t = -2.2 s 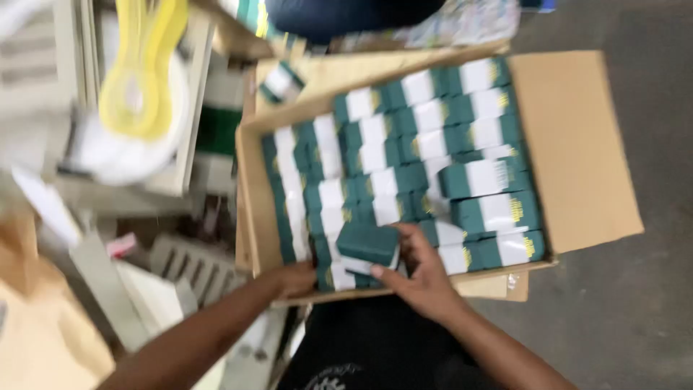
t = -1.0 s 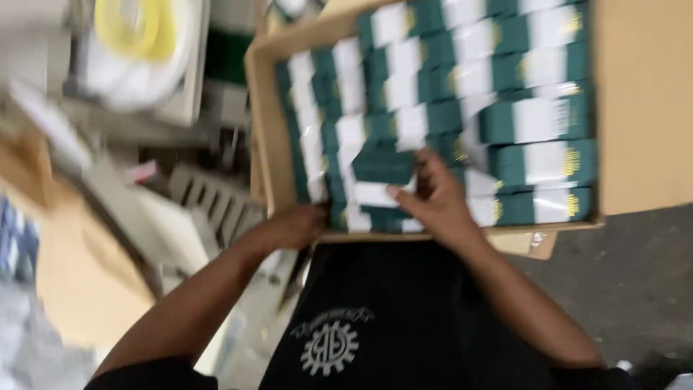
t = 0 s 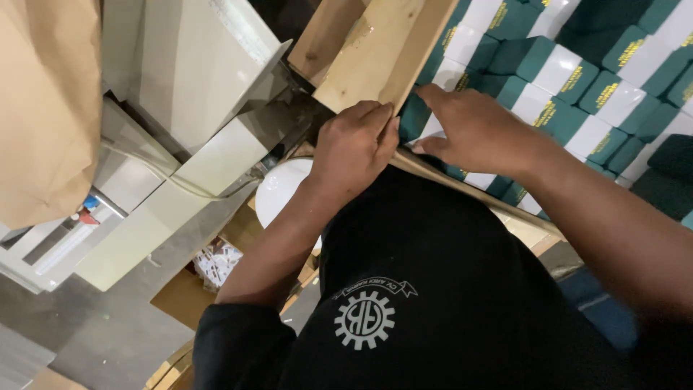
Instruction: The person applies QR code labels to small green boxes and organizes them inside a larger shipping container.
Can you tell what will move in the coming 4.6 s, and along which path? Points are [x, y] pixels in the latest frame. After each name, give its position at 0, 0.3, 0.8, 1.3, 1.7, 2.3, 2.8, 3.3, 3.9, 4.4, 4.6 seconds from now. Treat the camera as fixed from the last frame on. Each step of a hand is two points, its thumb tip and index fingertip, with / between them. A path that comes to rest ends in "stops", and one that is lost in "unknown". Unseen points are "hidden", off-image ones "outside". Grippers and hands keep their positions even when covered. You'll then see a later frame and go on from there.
green bundle with white band: [427, 122] [425, 122] [428, 128] [422, 129] [427, 130] [424, 132] [422, 136] [426, 139] [425, 124] [417, 129] [415, 136]
large cardboard shipping box: [563, 97] [566, 95] [568, 94] [575, 89] [580, 87] [579, 91] [577, 98] [565, 96] [521, 106] [520, 107] [532, 105]
right hand: [420, 150]/[422, 92] [415, 149]/[418, 96] [411, 146]/[430, 116] [407, 151]/[410, 111] [414, 157]/[417, 97] [413, 149]/[408, 103] [406, 154]/[407, 111] [429, 163]/[437, 120] [453, 149]/[441, 119] [430, 144]/[418, 107] [428, 147]/[412, 119]

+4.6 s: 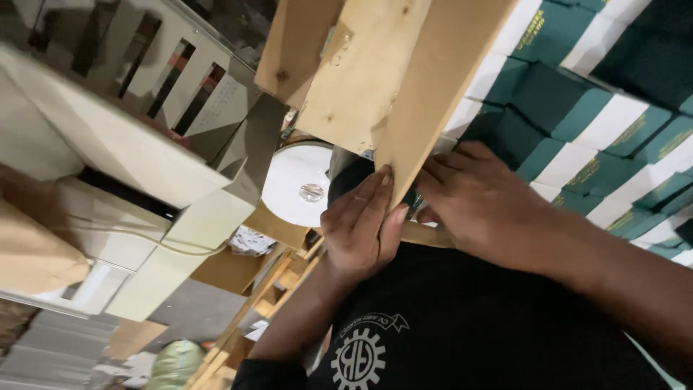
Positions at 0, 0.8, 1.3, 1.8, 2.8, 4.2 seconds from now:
green bundle with white band: [417, 203] [425, 212] [448, 225] [450, 195] [431, 188] [436, 185]
large cardboard shipping box: [568, 125] [538, 130] [549, 174] [539, 176] [575, 189] [592, 178]
left hand: [402, 203]/[388, 179] [352, 175]/[386, 159] [420, 232]/[380, 177] [411, 225]/[395, 195] [406, 223]/[401, 190] [409, 225]/[404, 184]
right hand: [433, 218]/[413, 179] [410, 209]/[413, 178] [434, 216]/[433, 181] [440, 201]/[443, 174] [410, 181]/[414, 156] [436, 198]/[461, 173]

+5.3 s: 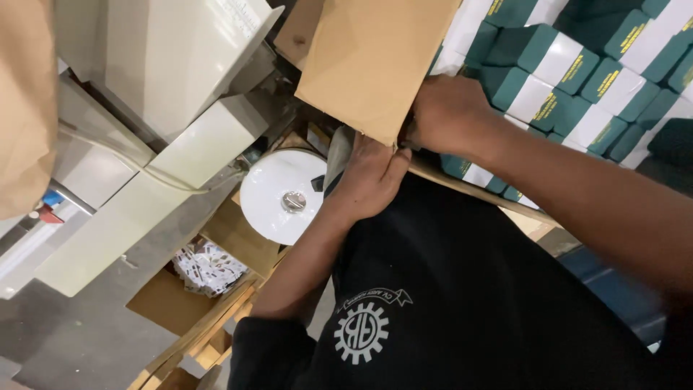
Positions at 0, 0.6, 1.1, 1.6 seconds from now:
left hand: [406, 154]/[404, 119] [382, 144]/[363, 122] [367, 143]/[375, 125] [396, 163]/[373, 123]
right hand: [405, 138]/[412, 117] [407, 112]/[414, 91] [411, 116]/[422, 99] [427, 144]/[447, 120]

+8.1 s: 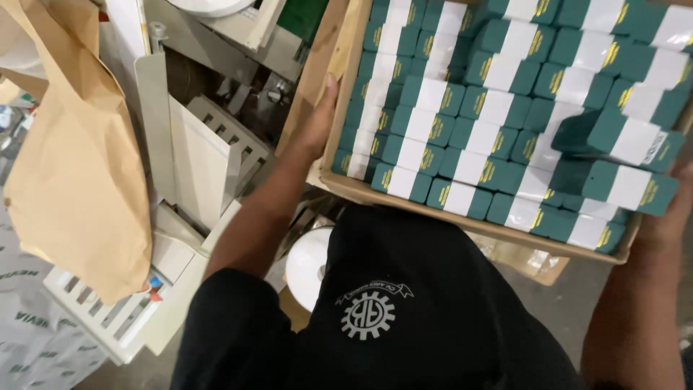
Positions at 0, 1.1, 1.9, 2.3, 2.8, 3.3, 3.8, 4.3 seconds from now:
pair of green bundles with white bands: [619, 160] [596, 160] [599, 153] [595, 155] [593, 157] [585, 154] [588, 152] [607, 144]
large cardboard shipping box: [504, 106] [488, 105] stops
left hand: [326, 79]/[350, 75] [368, 92]/[344, 49] outside outside outside [381, 70]/[398, 62] [376, 115]/[396, 125] [361, 75]/[368, 73]
right hand: outside/[680, 165] [593, 181]/[636, 112] [590, 165]/[628, 110] [588, 161]/[632, 103] [571, 211]/[629, 102] [572, 203]/[616, 105] [577, 195]/[609, 102] [588, 196]/[641, 91]

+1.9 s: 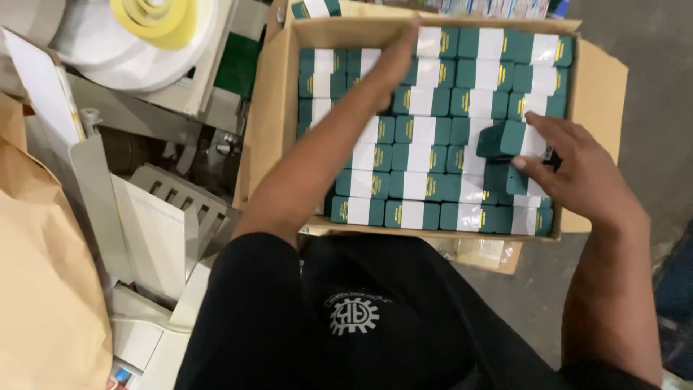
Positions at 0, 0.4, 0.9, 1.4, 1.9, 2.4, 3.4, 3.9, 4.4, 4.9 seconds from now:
pair of green bundles with white bands: [520, 157] [517, 160] [517, 161] [510, 159] [511, 159] [522, 149] [354, 60] [368, 64] stops
green bundle with white band and QR code: [315, 8] [315, 8] [315, 8] [315, 8] [315, 8] [315, 8] [315, 8] [315, 8] [315, 8] [318, 28]
left hand: [415, 25]/[411, 34] [404, 37]/[398, 44] [358, 28]/[356, 29] [324, 120]/[338, 109] [329, 159]/[348, 163] [307, 127]/[313, 123] [323, 54]/[340, 57] [333, 55]/[341, 47] outside [318, 23]/[309, 7]
right hand: [515, 168]/[529, 121] [512, 166]/[530, 115] [513, 209]/[528, 114] [512, 202]/[520, 118] [513, 195]/[513, 117] [522, 194]/[534, 104] [357, 101]/[343, 24] [379, 104]/[383, 38] [407, 117]/[424, 48] [497, 187]/[532, 144]

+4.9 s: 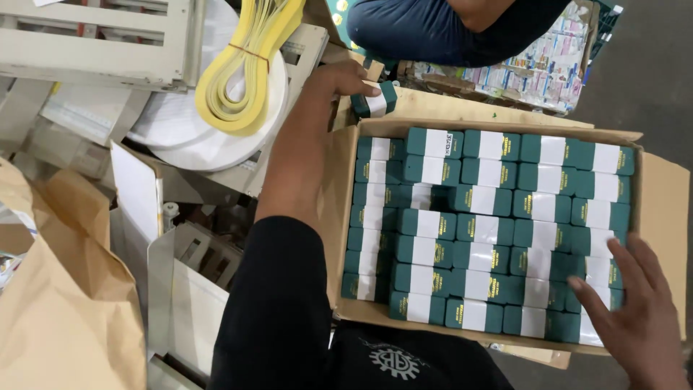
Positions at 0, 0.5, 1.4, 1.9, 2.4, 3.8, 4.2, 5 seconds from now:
green bundle with white band and QR code: [374, 100] [380, 105] [479, 167] [583, 338] [599, 355] [569, 302] [551, 300] [545, 294]
left hand: [376, 96]/[364, 78] [380, 118]/[367, 94] [434, 198]/[459, 122] [534, 359]/[639, 347] [579, 373]/[648, 381] [559, 304]/[543, 266] [552, 309]/[527, 269] [547, 304]/[524, 267]
right hand: [572, 286]/[612, 246] [575, 311]/[610, 279] [555, 288]/[597, 233] [571, 370]/[665, 321] [572, 370]/[648, 380] [592, 331]/[605, 316] [579, 328]/[583, 320] [576, 329]/[582, 324]

